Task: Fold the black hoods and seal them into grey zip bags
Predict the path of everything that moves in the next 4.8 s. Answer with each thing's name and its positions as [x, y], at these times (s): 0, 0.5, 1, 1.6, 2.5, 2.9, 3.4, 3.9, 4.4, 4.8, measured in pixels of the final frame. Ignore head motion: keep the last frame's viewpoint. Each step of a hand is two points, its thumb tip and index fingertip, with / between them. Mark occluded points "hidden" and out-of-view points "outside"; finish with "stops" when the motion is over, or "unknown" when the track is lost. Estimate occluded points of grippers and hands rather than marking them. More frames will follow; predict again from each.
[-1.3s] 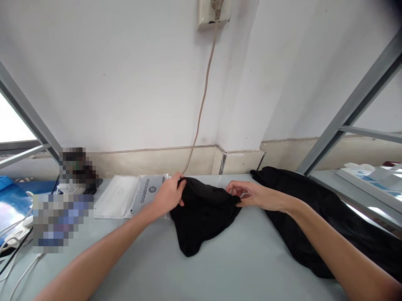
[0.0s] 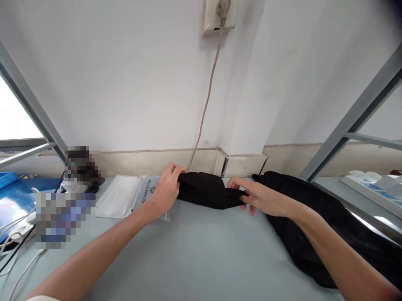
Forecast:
black fabric hood: [209, 191] [210, 210] [213, 216] [214, 241] [215, 221] [219, 229] [215, 226] [205, 203] [205, 210] [204, 211]
left hand: [173, 182]/[186, 176] [173, 227]/[193, 229] [199, 252]/[200, 240] [194, 204]/[194, 208] [196, 194]/[198, 197] [202, 224]/[205, 220] [205, 234]/[203, 225] [192, 220]/[193, 222] [185, 193]/[183, 204] [188, 203]/[181, 186]
right hand: [240, 200]/[233, 196] [254, 218]/[250, 217] [239, 217]/[247, 224] [224, 191]/[228, 200] [241, 192]/[241, 195] [238, 218]/[241, 229] [224, 210]/[215, 203] [230, 246]/[217, 222] [222, 209]/[221, 208] [213, 190]/[207, 195]

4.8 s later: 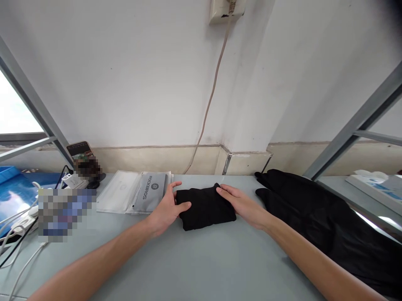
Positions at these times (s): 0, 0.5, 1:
right hand: [216, 187]/[209, 192] [217, 188]/[215, 194] [218, 190]/[219, 189]

